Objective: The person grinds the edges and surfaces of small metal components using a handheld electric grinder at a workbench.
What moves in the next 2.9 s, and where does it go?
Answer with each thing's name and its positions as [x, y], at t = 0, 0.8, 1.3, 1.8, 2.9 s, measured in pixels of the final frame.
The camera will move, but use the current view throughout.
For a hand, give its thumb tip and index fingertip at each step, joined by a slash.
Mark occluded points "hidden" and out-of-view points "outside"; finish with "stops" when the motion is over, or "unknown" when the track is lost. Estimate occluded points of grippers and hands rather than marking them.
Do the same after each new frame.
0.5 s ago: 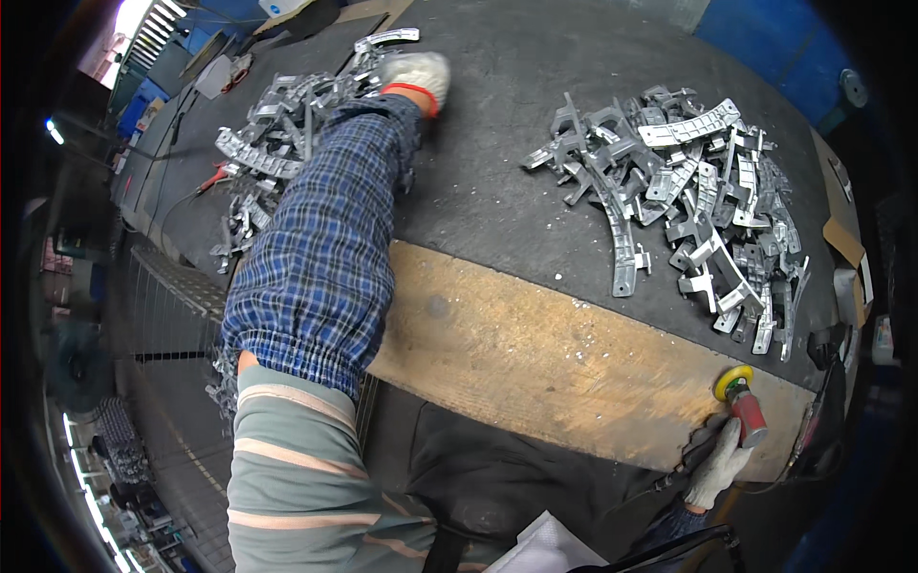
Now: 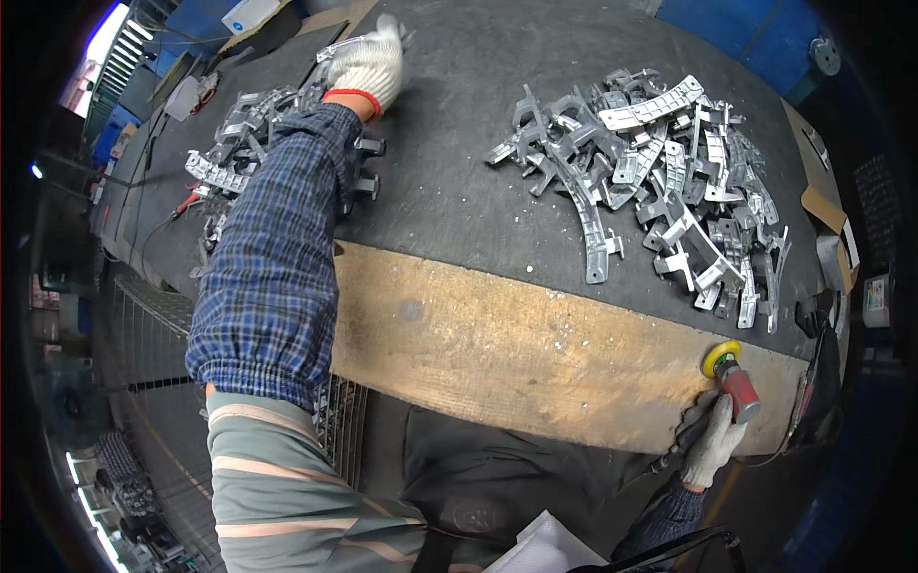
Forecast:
red handheld grinder with yellow disc: [733, 381] [683, 418] [630, 450] [611, 439] [615, 463]
curved silver metal bracket: hidden [560, 351] [575, 390] stops
left hand: [391, 53]/[386, 41] [559, 355]/[570, 329] [566, 396]/[587, 368] [564, 397]/[590, 368] [563, 398]/[581, 371]
right hand: [727, 397]/[725, 391] [670, 444]/[693, 407] [612, 480]/[654, 429] [593, 470]/[638, 421] [597, 493]/[644, 446]

